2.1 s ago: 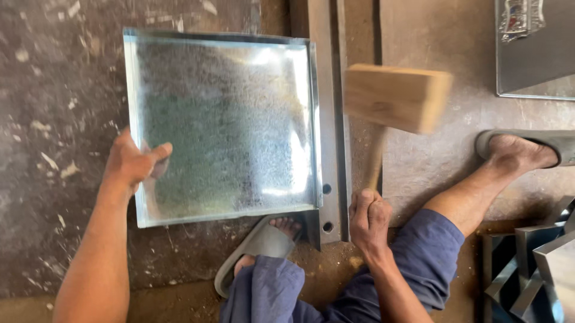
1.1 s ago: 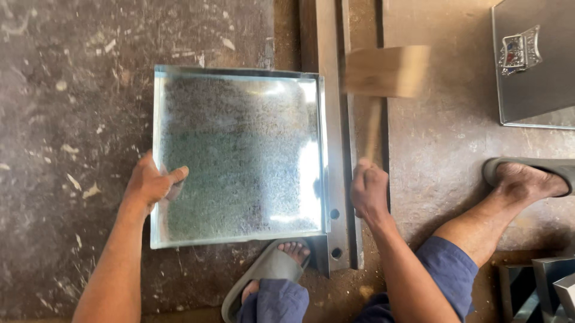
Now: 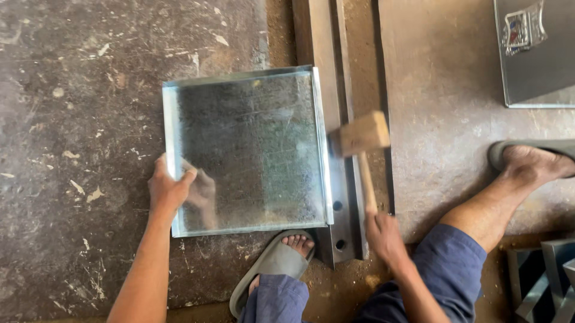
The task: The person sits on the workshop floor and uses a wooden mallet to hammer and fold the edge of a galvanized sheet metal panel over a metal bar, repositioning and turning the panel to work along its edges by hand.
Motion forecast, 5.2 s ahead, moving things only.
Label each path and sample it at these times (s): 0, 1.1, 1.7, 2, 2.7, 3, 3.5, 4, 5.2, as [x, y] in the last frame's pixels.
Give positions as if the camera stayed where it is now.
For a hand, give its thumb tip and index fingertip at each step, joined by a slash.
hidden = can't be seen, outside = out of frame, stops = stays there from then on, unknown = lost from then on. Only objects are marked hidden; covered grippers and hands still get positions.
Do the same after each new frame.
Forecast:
wooden mallet: [361, 148] [359, 230] [459, 265] [446, 251] [364, 163] [361, 125] [424, 82] [365, 86] [383, 158]
left hand: [193, 167]/[167, 150] [326, 161]/[328, 157] [325, 162]/[326, 158] [327, 161]/[327, 157] [326, 145]/[313, 119] [328, 155]/[314, 129] [327, 153]/[314, 128] [328, 156]/[315, 129] [303, 143]/[287, 120]
right hand: [368, 206]/[371, 227] [370, 299]/[365, 308] [387, 301]/[376, 311] [391, 301]/[376, 309] [368, 217]/[363, 238] [364, 175]/[358, 196] [379, 155]/[365, 174] [371, 150]/[362, 166] [377, 226]/[365, 239]

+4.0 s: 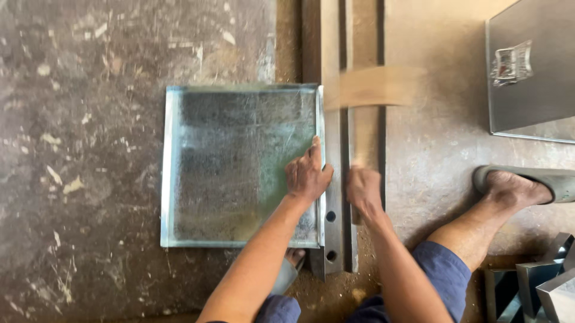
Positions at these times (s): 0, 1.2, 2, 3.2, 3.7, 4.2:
wooden mallet: [368, 100] [379, 171] [399, 241] [434, 199] [430, 161] [360, 138]
left hand: [325, 166]/[315, 137] [301, 150]/[287, 125] [298, 153]/[286, 128] [302, 153]/[291, 126] stops
right hand: [369, 163]/[359, 178] [369, 239]/[357, 251] [368, 294]/[356, 307] [382, 242]/[368, 255] [387, 216]/[376, 227] [374, 191]/[365, 206]

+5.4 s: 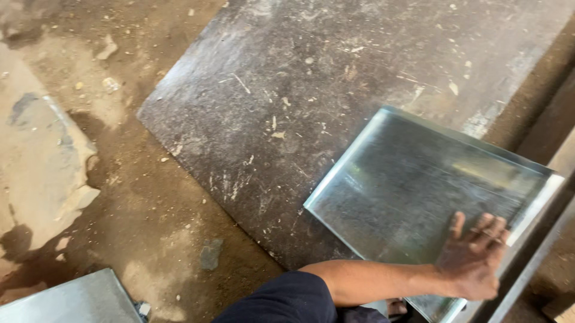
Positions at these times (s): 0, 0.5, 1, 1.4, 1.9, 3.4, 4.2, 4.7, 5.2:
square galvanized sheet metal panel: [431, 206] [466, 190] [450, 192] [427, 192] [413, 189] [373, 177] [371, 181] [380, 172] [382, 168]
left hand: [488, 277]/[500, 229] [402, 231]/[448, 253] [427, 270]/[444, 272] [403, 292]/[421, 284] [357, 217]/[372, 230] [430, 298]/[431, 297] [432, 298]/[431, 297] [431, 292]/[435, 292] [425, 290]/[431, 289]

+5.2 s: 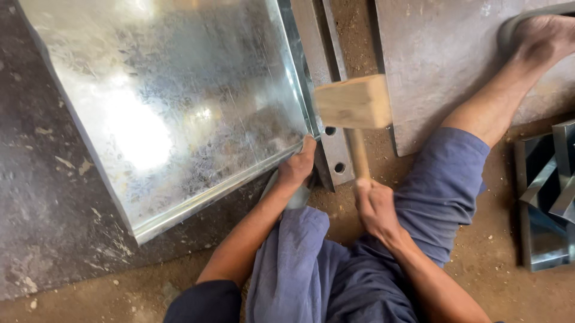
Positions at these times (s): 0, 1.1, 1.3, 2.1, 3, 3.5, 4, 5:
square galvanized sheet metal panel: [181, 90] [221, 90] [211, 76] [200, 67] [206, 74] [205, 74] [198, 79] [190, 78]
wooden mallet: [354, 120] [342, 56] [342, 57] [344, 18] outside outside outside outside
left hand: [310, 140]/[312, 135] [276, 160]/[278, 145] [68, 63]/[103, 25] outside outside outside outside outside
right hand: [361, 183]/[361, 204] [310, 122]/[317, 134] [314, 122]/[322, 138] [341, 98]/[357, 114] [358, 43]/[350, 68] [361, 96]/[367, 119] [397, 101]/[373, 112] [361, 29]/[348, 67]

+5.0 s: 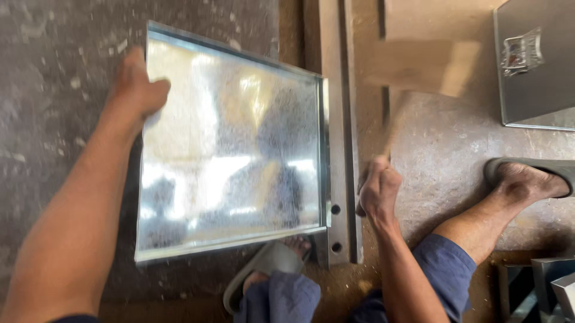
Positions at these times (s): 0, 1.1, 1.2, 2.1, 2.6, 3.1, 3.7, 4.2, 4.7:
wooden mallet: [411, 85] [362, 151] [362, 150] [409, 181] [371, 193] [352, 230] [369, 219] [394, 196] [391, 138]
left hand: [168, 75]/[156, 56] [182, 165]/[169, 134] [177, 176]/[160, 145] [173, 168]/[163, 148] [172, 166]/[167, 137] [174, 168]/[168, 146] [176, 163]/[171, 145] [181, 163]/[172, 139] [182, 162]/[172, 137]
right hand: [378, 150]/[362, 173] [326, 210]/[342, 228] [332, 210]/[342, 231] [367, 237]/[366, 251] [369, 262]/[360, 282] [355, 293]/[357, 311] [368, 288]/[359, 307] [368, 247]/[364, 264] [370, 204]/[360, 224]

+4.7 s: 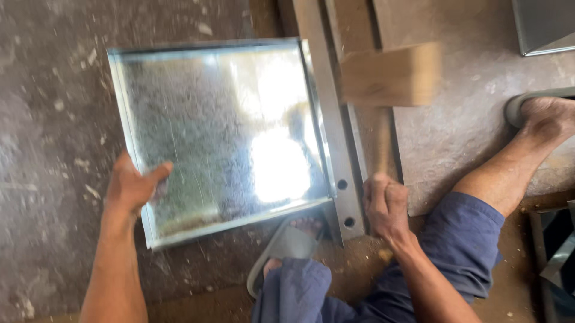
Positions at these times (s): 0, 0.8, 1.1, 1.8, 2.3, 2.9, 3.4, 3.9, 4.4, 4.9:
square galvanized sheet metal panel: [223, 139] [224, 144] [227, 142] [227, 142] [216, 137] [213, 134] [243, 130] [235, 139] stops
wooden mallet: [388, 96] [334, 70] [337, 58] [346, 37] [346, 110] [359, 191] [366, 184] [375, 186] [418, 219] [387, 200]
left hand: [172, 165]/[156, 141] [172, 163]/[156, 138] [171, 162]/[155, 139] [171, 160]/[157, 139] [167, 168]/[155, 153] [169, 167]/[155, 151] [213, 147]/[191, 131] [323, 127]/[325, 116] [320, 126]/[321, 123] [321, 130]/[321, 126]
right hand: [375, 172]/[367, 195] [350, 135]/[355, 161] [350, 123]/[351, 151] [353, 102]/[353, 131] [358, 176]/[360, 197] [373, 252]/[379, 274] [375, 238]/[374, 261] [379, 249]/[375, 266] [391, 273]/[380, 284] [379, 262]/[377, 281]

